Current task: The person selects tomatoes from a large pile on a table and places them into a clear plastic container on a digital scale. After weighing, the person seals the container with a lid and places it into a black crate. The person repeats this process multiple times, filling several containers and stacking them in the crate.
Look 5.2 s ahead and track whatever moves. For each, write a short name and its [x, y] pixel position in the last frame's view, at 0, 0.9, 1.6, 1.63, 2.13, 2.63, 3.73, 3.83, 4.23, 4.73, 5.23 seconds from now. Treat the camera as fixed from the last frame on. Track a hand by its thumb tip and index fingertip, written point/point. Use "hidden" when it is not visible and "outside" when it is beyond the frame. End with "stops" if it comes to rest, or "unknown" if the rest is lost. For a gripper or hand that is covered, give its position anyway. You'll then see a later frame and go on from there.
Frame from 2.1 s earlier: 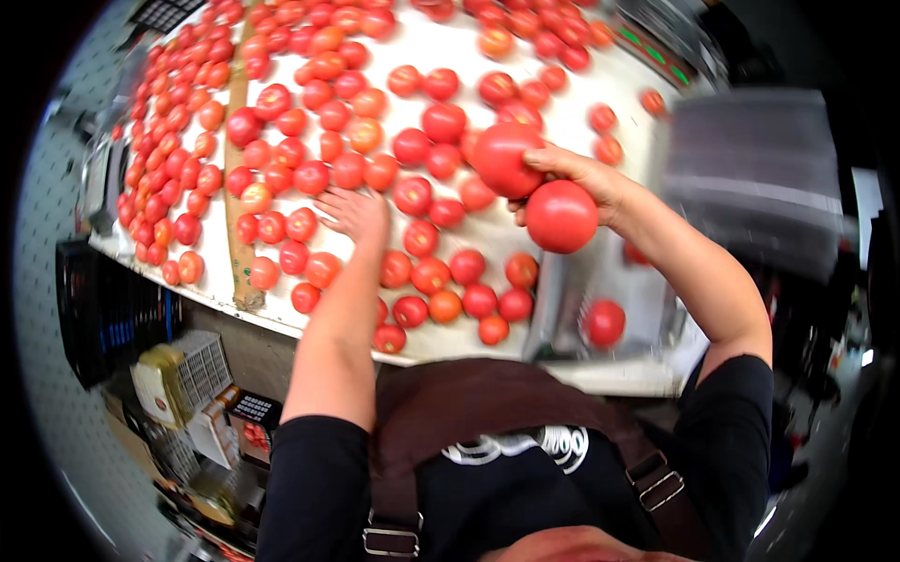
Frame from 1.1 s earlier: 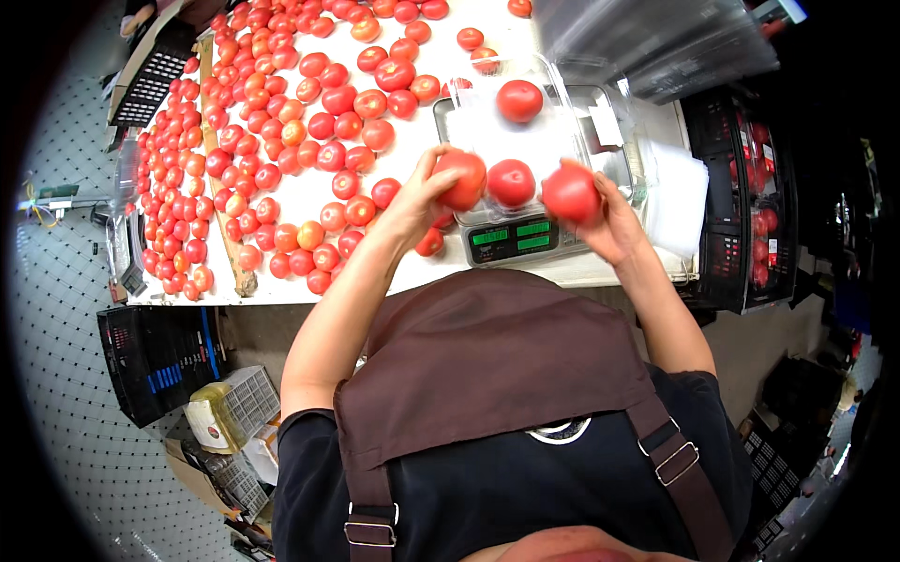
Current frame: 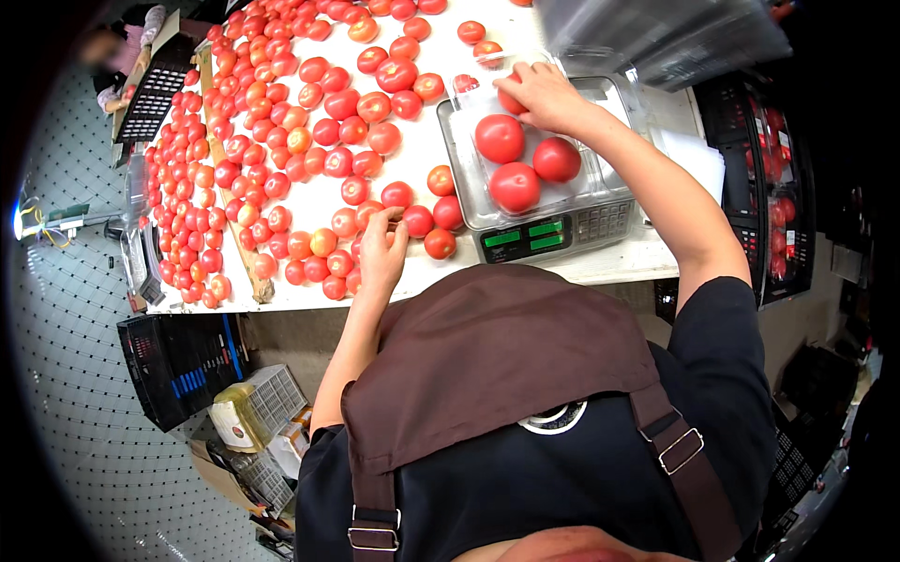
large red tomato: [499, 138] [480, 98] stops
large red tomato: [557, 159] [557, 159] [554, 153] [554, 152] [567, 170] [551, 177] stops
large red tomato: [515, 187] [515, 187] [523, 186] [524, 182] [513, 146] [535, 130] [527, 125] stops
large red tomato: [515, 96] [525, 79] stops
large red tomato: [335, 80] [335, 80] [335, 80] [335, 80] [335, 80] [335, 80] hidden hidden [320, 113] [511, 163] [506, 174]
left hand: [404, 224]/[400, 211] [425, 226]/[421, 214] [536, 195]/[521, 163] [535, 193]/[519, 160] [522, 161]/[510, 113] [542, 153]/[539, 105] [353, 82]/[347, 69] [350, 85]/[340, 71] [290, 112]/[310, 102] [524, 190]/[523, 143] [453, 186]/[440, 164]
right hand: [526, 108]/[496, 80] [484, 126]/[473, 82] [561, 176]/[540, 137] [560, 174]/[542, 135] [558, 194]/[566, 146] [552, 194]/[551, 153] [625, 197]/[620, 191] [624, 200]/[619, 194] [624, 197]/[619, 194] [614, 204]/[610, 198] [682, 195]/[681, 188]

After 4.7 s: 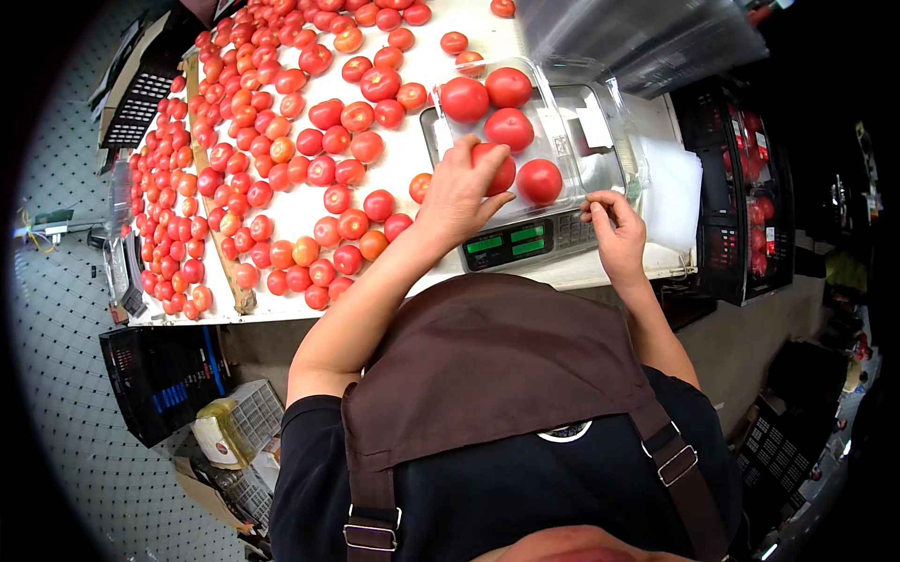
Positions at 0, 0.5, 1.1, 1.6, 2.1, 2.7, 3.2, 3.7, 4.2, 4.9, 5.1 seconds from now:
clear plastic clamshell container: [503, 140] [503, 140] [516, 139] [526, 143] [531, 154] stops
large red tomato: [463, 100] [463, 100] [463, 100] [476, 152] [501, 185] [495, 180] stops
large red tomato: [539, 181] [539, 181] [539, 181] [582, 139] [580, 132] stops
large red tomato: [508, 131] [508, 131] [516, 131] [523, 131] [525, 147] [517, 142] [517, 142] hidden hidden hidden hidden
large red tomato: [508, 87] [508, 87] [508, 87] [487, 109] [486, 142] stops
large red tomato: [492, 169] [487, 180] [487, 180] [562, 175] [586, 171] stops
left hand: [506, 194]/[504, 148] [436, 192]/[423, 171] [531, 231]/[526, 235] [453, 150]/[436, 146] [472, 206]/[474, 219] [436, 216]/[445, 221] [457, 242]/[463, 246] [499, 251]/[504, 255] [626, 241]/[614, 243] [609, 219]/[603, 221] [556, 153]/[543, 147]
right hand: [594, 206]/[590, 200] [660, 196]/[660, 189] [554, 201]/[552, 184] [601, 184]/[625, 164] [616, 182]/[613, 190] [637, 189]/[627, 193] [605, 214]/[622, 213] [639, 209]/[631, 219] [613, 325]/[609, 336] [612, 312]/[607, 324] [572, 269]/[567, 284]

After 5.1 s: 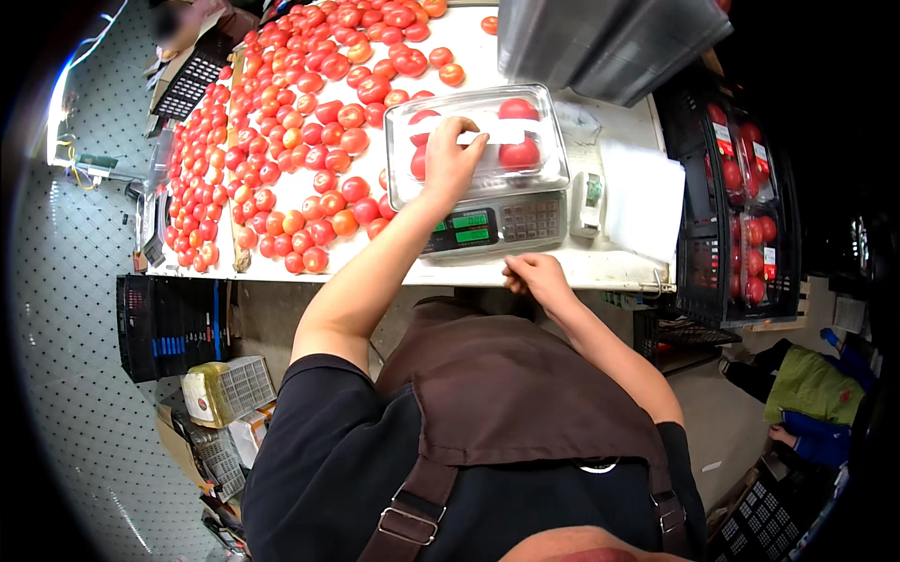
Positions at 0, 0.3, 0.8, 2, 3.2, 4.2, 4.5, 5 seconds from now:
clear plastic clamshell container: [475, 142] [481, 141] [490, 138] [521, 205] [735, 251] stops
large red tomato: [423, 164] [445, 165] [469, 156] [484, 216] [729, 226] hidden hidden hidden
large red tomato: [517, 114] [521, 118] [521, 112] [590, 200] [740, 285] stops
large red tomato: hidden hidden [488, 134] [537, 179] hidden hidden hidden hidden
large red tomato: [425, 126] [438, 133] [437, 134] [484, 142] [741, 221] stops
large red tomato: [519, 153] [523, 155] [540, 143] [557, 255] [719, 264] hidden hidden hidden
left hand: [486, 140]/[475, 135] [457, 127]/[420, 103] [431, 135]/[451, 151] [403, 149]/[444, 134] [625, 216]/[630, 216] [727, 246]/[725, 237] [725, 252]/[716, 237] [728, 255]/[718, 236]
right hand: [509, 258]/[505, 274] [496, 239]/[493, 256] [524, 222]/[518, 236] [605, 236]/[585, 211] [729, 283]/[730, 281] [713, 266]/[704, 282] stops

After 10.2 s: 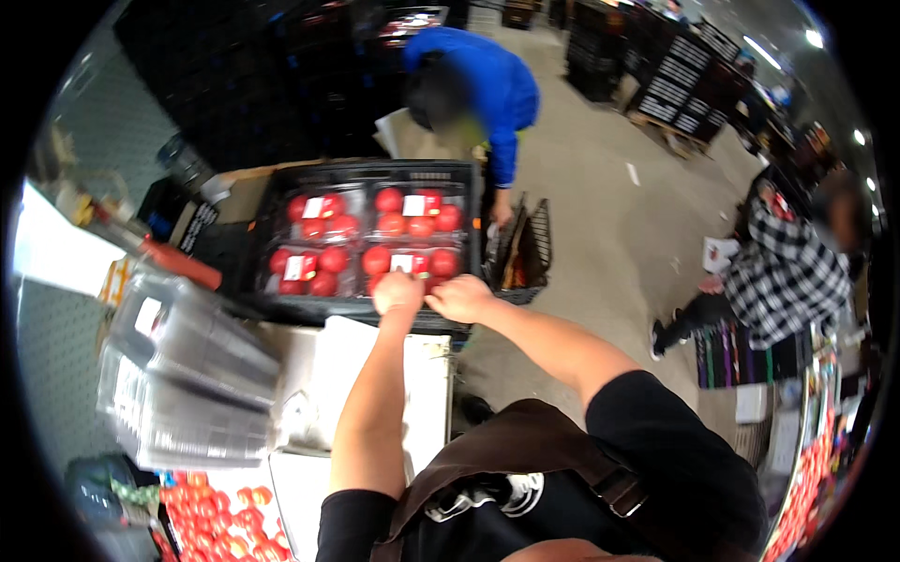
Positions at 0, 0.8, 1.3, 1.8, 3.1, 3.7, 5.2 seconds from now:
clear plastic clamshell container: [409, 270] [410, 271] [411, 273] [415, 271] [408, 273] [444, 248] [543, 286]
large red tomato: hidden hidden hidden hidden [377, 289] [415, 266] [522, 302]
large red tomato: [443, 263] [443, 263] [443, 263] [443, 263] [443, 263] [472, 232] [573, 272]
large red tomato: [377, 260] [377, 260] [377, 260] [377, 260] [377, 260] [405, 242] [508, 277]
large red tomato: hidden hidden hidden hidden [436, 292] [451, 262] [573, 298]
black plastic crate: [366, 243] [366, 243] [366, 243] [366, 243] [364, 251] [391, 236] [481, 262]
left hand: [413, 275]/[402, 280] [415, 274]/[403, 280] [412, 275]/[400, 280] [410, 275]/[399, 282] [402, 283]/[399, 281] [350, 338]/[349, 334] [372, 226]/[358, 240]
right hand: [429, 300]/[445, 304] [431, 301]/[447, 303] [430, 301]/[446, 304] [429, 303]/[445, 305] [461, 240]/[467, 240] [501, 202]/[507, 201] [604, 237]/[593, 257]

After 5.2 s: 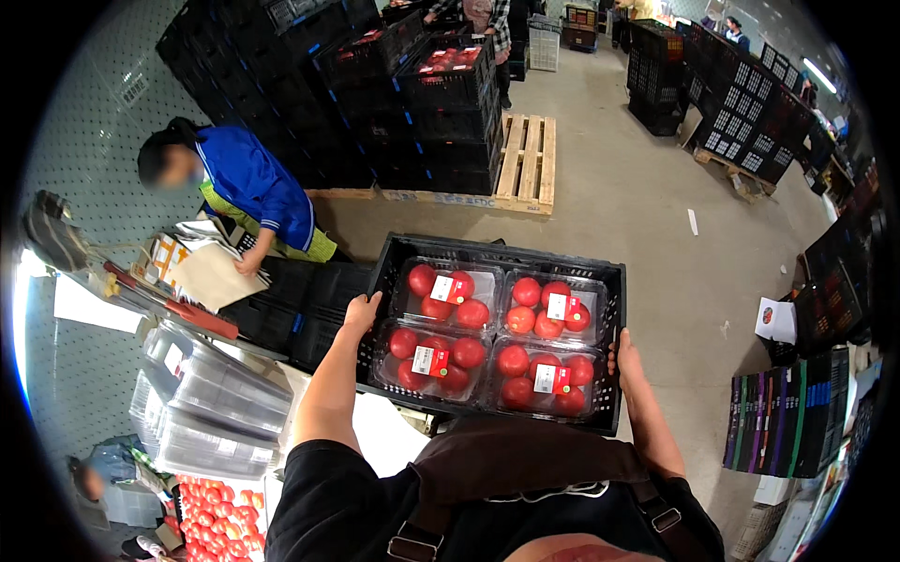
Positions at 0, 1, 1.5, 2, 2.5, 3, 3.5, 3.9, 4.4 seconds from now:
clear plastic clamshell container: [543, 379] [541, 379] [541, 381] [543, 377] [543, 378] [551, 393] [549, 391] [546, 392] [561, 358]
large red tomato: [517, 392] [516, 393] [518, 393] [515, 391] [511, 391] [521, 403] [521, 402] [519, 403] [539, 374]
large red tomato: [578, 370] [574, 371] [574, 371] [580, 367] [579, 373] [589, 380] [584, 381] [584, 382] [597, 341]
large red tomato: [512, 361] [512, 361] [515, 361] [510, 359] [506, 357] [519, 371] [520, 368] [518, 368] [530, 344]
large red tomato: [568, 400] [565, 400] [564, 404] [573, 399] [568, 405] [575, 412] [571, 414] [570, 415] [593, 373]
black plastic crate: [492, 337] [492, 337] [490, 335] [498, 334] [499, 334] [494, 343] [494, 342] [496, 340] [505, 322]
left hand: [380, 295]/[371, 304] [384, 295]/[377, 306] [387, 298]/[381, 307] [370, 314]/[365, 321] [369, 303]/[363, 309] [369, 318]/[365, 321] [377, 316]/[372, 319] [381, 313]/[376, 315] [384, 329]/[379, 333]
right hand: [626, 327]/[611, 348] [631, 323]/[620, 343] [634, 319]/[623, 339] [625, 332]/[612, 352] [624, 345]/[612, 356] [643, 349]/[628, 369] [645, 350]/[630, 369] [648, 350]/[633, 369] [634, 302]/[626, 320]

